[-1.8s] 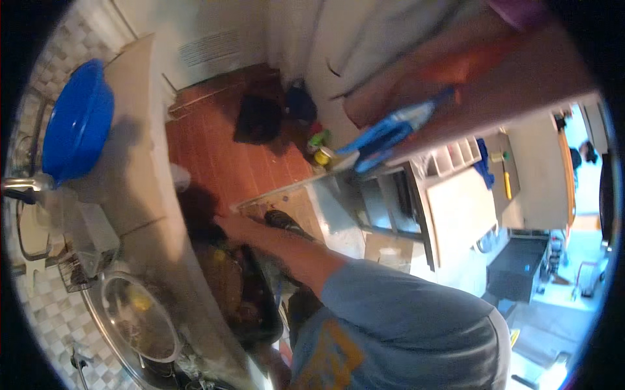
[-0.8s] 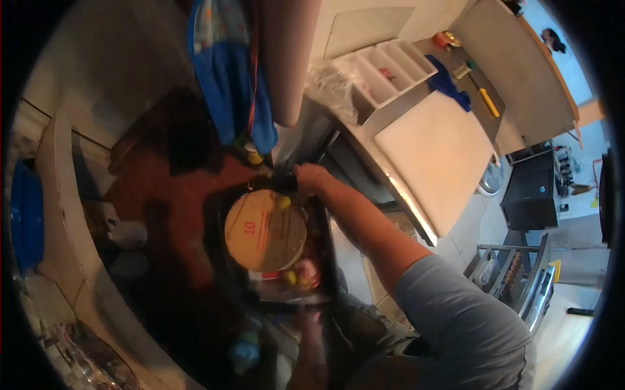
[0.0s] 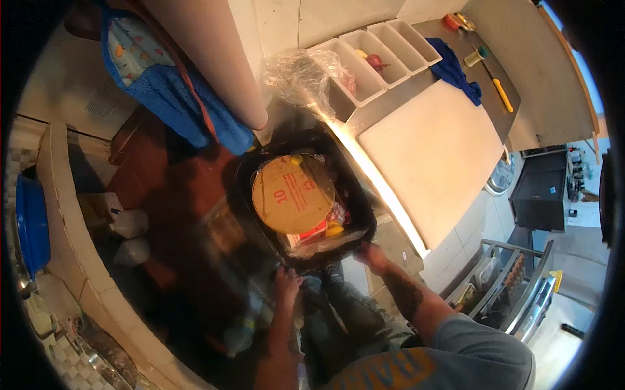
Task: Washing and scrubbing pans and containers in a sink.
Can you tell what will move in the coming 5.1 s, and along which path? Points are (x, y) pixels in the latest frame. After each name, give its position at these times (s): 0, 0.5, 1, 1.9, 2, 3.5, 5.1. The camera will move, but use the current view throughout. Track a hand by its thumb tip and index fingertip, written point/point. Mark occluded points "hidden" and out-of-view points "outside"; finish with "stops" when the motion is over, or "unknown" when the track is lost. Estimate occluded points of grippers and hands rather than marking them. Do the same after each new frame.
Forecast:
wide steel mixing bowl: (109, 354) (109, 354) (109, 354) (126, 375) (123, 379) outside outside
yellow sponge: (111, 348) (111, 348) (111, 348) (123, 340) (118, 352) outside (63, 346)
small steel cup: hidden hidden hidden outside outside (150, 379) (104, 358)
left hand: (292, 269)/(290, 269) (282, 270)/(286, 264) outside (126, 330)/(123, 331) (123, 344)/(117, 340) outside (76, 345)/(69, 342)
right hand: (355, 250)/(357, 251) (357, 255)/(361, 254) (307, 260)/(305, 261) (104, 353)/(107, 349) (101, 356)/(106, 354) (158, 375)/(143, 365) (99, 346)/(105, 352)

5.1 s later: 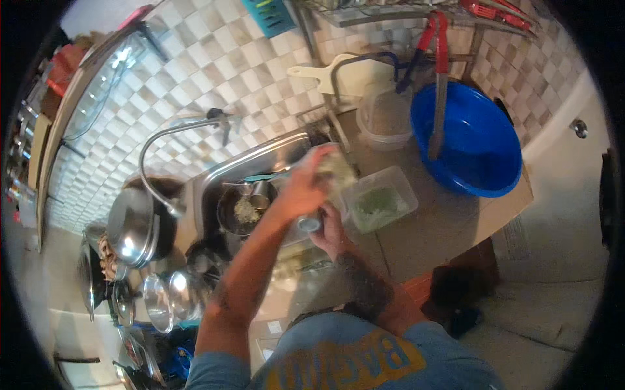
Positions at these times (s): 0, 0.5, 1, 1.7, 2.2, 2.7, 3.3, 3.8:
yellow sponge: (336, 171) (226, 215) hidden hidden (172, 244) (156, 307) (141, 278) (186, 261)
small steel cup: (310, 220) (232, 228) (237, 230) (207, 224) (178, 238) (161, 304) (158, 302) (156, 300)
left hand: (331, 183)/(333, 156) (232, 217)/(222, 201) (251, 238)/(252, 231) (220, 237)/(219, 231) (176, 240)/(178, 230) (162, 301)/(156, 301) (148, 284)/(134, 274) (188, 266)/(179, 253)
right hand: (320, 198)/(309, 196) (235, 232)/(224, 217) (253, 237)/(229, 212) (185, 294)/(181, 279) (192, 236)/(172, 223) (254, 251)/(271, 239) (269, 234)/(285, 231) (254, 239)/(266, 234)

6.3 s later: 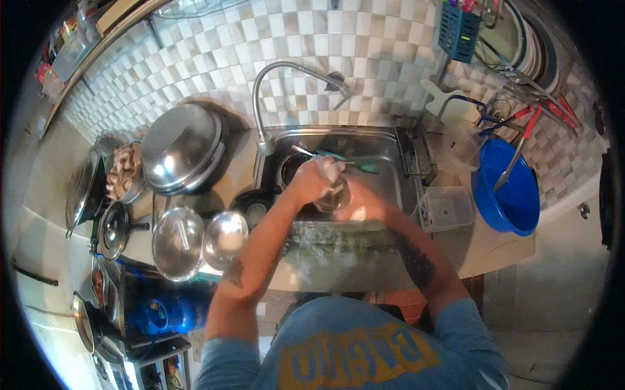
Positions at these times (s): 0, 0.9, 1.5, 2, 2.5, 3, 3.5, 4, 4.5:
yellow sponge: (332, 173) (242, 188) (188, 199) (327, 198) (329, 199) (322, 179) (330, 185) (302, 205) (174, 234)
small steel cup: (331, 196) (174, 252) (175, 247) stops
small steel cup: hidden (292, 215) (315, 198) (344, 197) (343, 188) (330, 194) (342, 173) (316, 198) (179, 228)
left hand: (337, 170)/(335, 169) (167, 259)/(157, 248) (194, 201)/(186, 196) (345, 210)/(344, 199) (348, 206)/(350, 189) (314, 169)/(320, 171) (334, 182)/(333, 176) (315, 219)/(315, 193) (189, 240)/(179, 224)
right hand: (337, 214)/(330, 184) (291, 210)/(302, 211) (332, 208)/(326, 197) (354, 181)/(340, 192) (352, 176)/(351, 174) (322, 210)/(331, 178) (333, 208)/(339, 174) (321, 214)/(308, 206) (336, 163)/(337, 163)

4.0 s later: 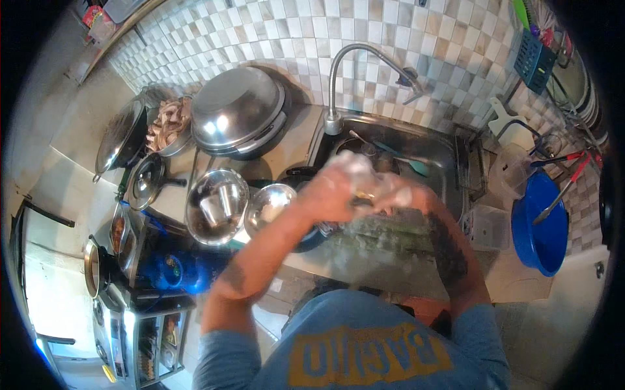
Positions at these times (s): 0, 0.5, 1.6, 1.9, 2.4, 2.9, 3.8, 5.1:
yellow sponge: (361, 193) (214, 196) (486, 227) (477, 244) (446, 183) (394, 184) hidden hidden
small steel cup: (376, 189) (221, 193) hidden hidden (223, 222) stops
small steel cup: (385, 162) (394, 165) (407, 194) (433, 212) (431, 200) (401, 187) (394, 196) (406, 217)
left hand: (370, 210)/(377, 184) (230, 205)/(221, 187) (487, 244)/(485, 234) (475, 251)/(471, 244) (444, 187)/(446, 182) (412, 205)/(417, 199) (393, 200)/(398, 195) (392, 218)/(394, 208)
right hand: (377, 206)/(364, 195) (392, 157)/(392, 157) (410, 192)/(421, 189) (431, 221)/(443, 211) (453, 209)/(443, 198) (416, 179)/(407, 186) (398, 218)/(396, 177) (408, 237)/(416, 210)

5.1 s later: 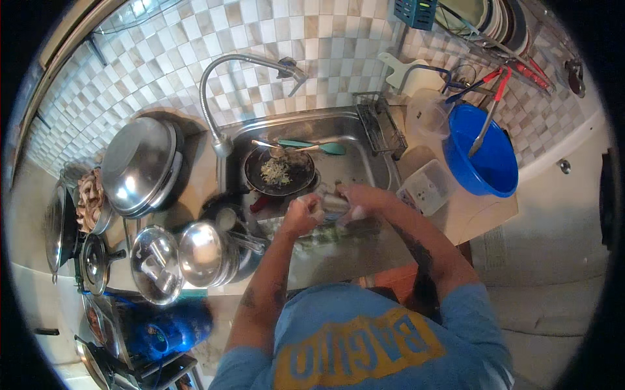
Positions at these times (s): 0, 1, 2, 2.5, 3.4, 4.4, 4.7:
yellow sponge: hidden hidden hidden hidden hidden (274, 164) (290, 162)
small steel cup: (333, 204) (323, 193) (330, 203) (301, 188) (328, 177) (294, 190) (300, 186)
left hand: (319, 211)/(318, 201) (317, 199)/(317, 196) (325, 213)/(324, 205) (284, 198)/(286, 198) (303, 154)/(313, 161) (288, 145)/(294, 150) (313, 177)/(311, 170)
right hand: (343, 223)/(341, 193) (341, 190)/(334, 184) (341, 222)/(332, 187) (350, 198)/(350, 174) (328, 190)/(330, 160) (296, 216)/(282, 179) (301, 199)/(286, 170)

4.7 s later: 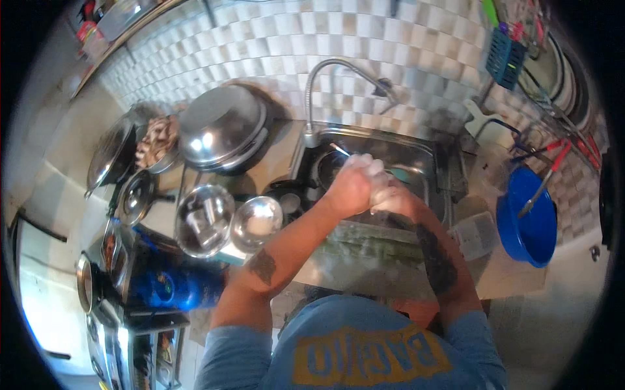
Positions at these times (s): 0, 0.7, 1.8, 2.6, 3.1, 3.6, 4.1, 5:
yellow sponge: (369, 171) hidden (387, 185) (360, 170) (360, 171) (277, 198) (229, 224) (356, 200)
small steel cup: (383, 188) (199, 211) stops
small steel cup: hidden (410, 220) (393, 192) (377, 185) (379, 175) (296, 174) (220, 211) hidden
metal spoon: (340, 150) (340, 150) (340, 150) (340, 150) (340, 150) (340, 150) (340, 150) (376, 174)
left hand: (384, 190)/(384, 183) (188, 214)/(184, 206) (393, 178)/(381, 159) (365, 167)/(362, 159) (377, 171)/(383, 172) (291, 189)/(289, 170) (245, 224)/(233, 215) (359, 198)/(357, 192)
right hand: (365, 207)/(360, 177) (413, 201)/(419, 200) (370, 204)/(386, 178) (396, 178)/(372, 186) (394, 162)/(386, 157) (335, 180)/(320, 166) (375, 171)/(376, 170) (370, 186)/(366, 191)

